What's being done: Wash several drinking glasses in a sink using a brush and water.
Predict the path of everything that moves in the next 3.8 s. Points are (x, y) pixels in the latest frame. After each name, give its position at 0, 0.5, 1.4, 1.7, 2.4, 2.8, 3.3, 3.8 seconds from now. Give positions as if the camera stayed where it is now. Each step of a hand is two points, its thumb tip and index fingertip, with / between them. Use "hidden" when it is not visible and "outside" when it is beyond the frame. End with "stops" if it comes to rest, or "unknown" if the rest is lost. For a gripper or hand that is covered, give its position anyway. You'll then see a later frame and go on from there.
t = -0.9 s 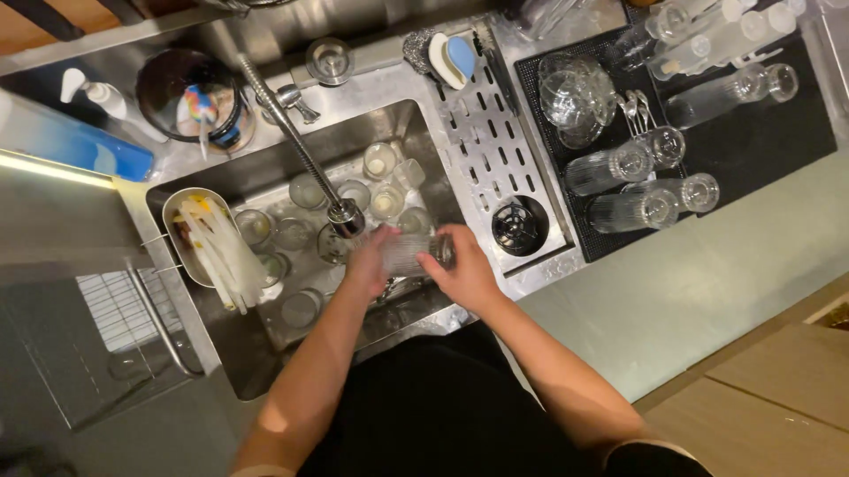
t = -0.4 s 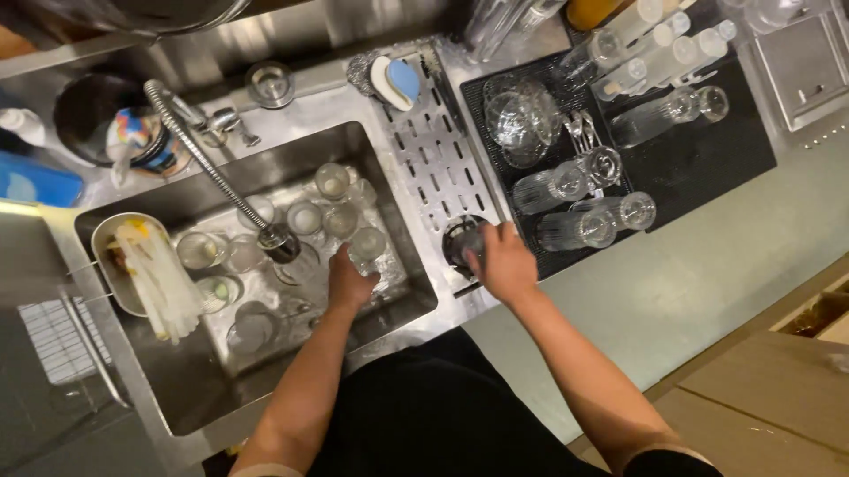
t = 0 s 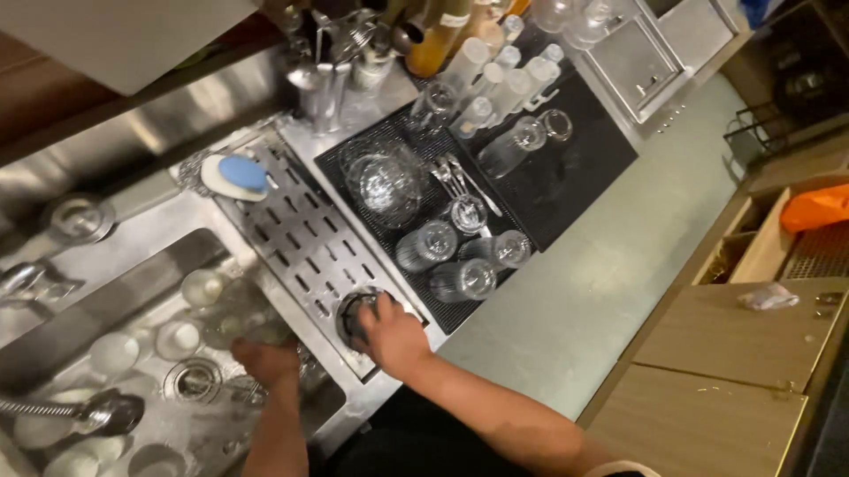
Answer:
tall ribbed clear glass: (362, 318) (635, 214) (533, 172) stops
tall ribbed clear glass: (263, 335) (259, 345) (167, 428) outside outside outside outside outside
rainbow sponge brush with white handle: outside outside outside outside outside outside (116, 473) outside
left hand: (291, 340)/(231, 339) (268, 344)/(227, 362) (149, 404)/(133, 390) (104, 439)/(159, 391) outside/(39, 455) outside outside outside
right hand: (356, 342)/(365, 310) (627, 233)/(680, 199) (522, 194)/(551, 170) outside/(74, 444) outside (136, 465)/(143, 465) (109, 449)/(122, 457) (115, 469)/(131, 468)

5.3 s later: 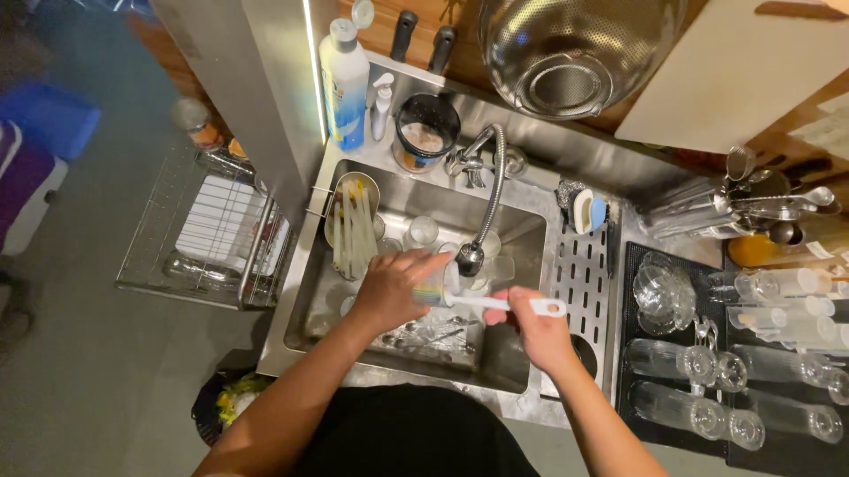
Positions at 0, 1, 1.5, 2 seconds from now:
tall ribbed clear glass: (438, 280) (441, 276) (428, 270) (459, 286)
rainbow sponge brush with white handle: (488, 302) (503, 296) (529, 298) (405, 112)
left hand: (432, 305)/(450, 248) (439, 322)/(417, 232) (430, 303)/(415, 233) (460, 306)/(449, 259)
right hand: (526, 286)/(508, 295) (549, 291)/(532, 298) (566, 294)/(543, 299) (491, 194)/(519, 141)

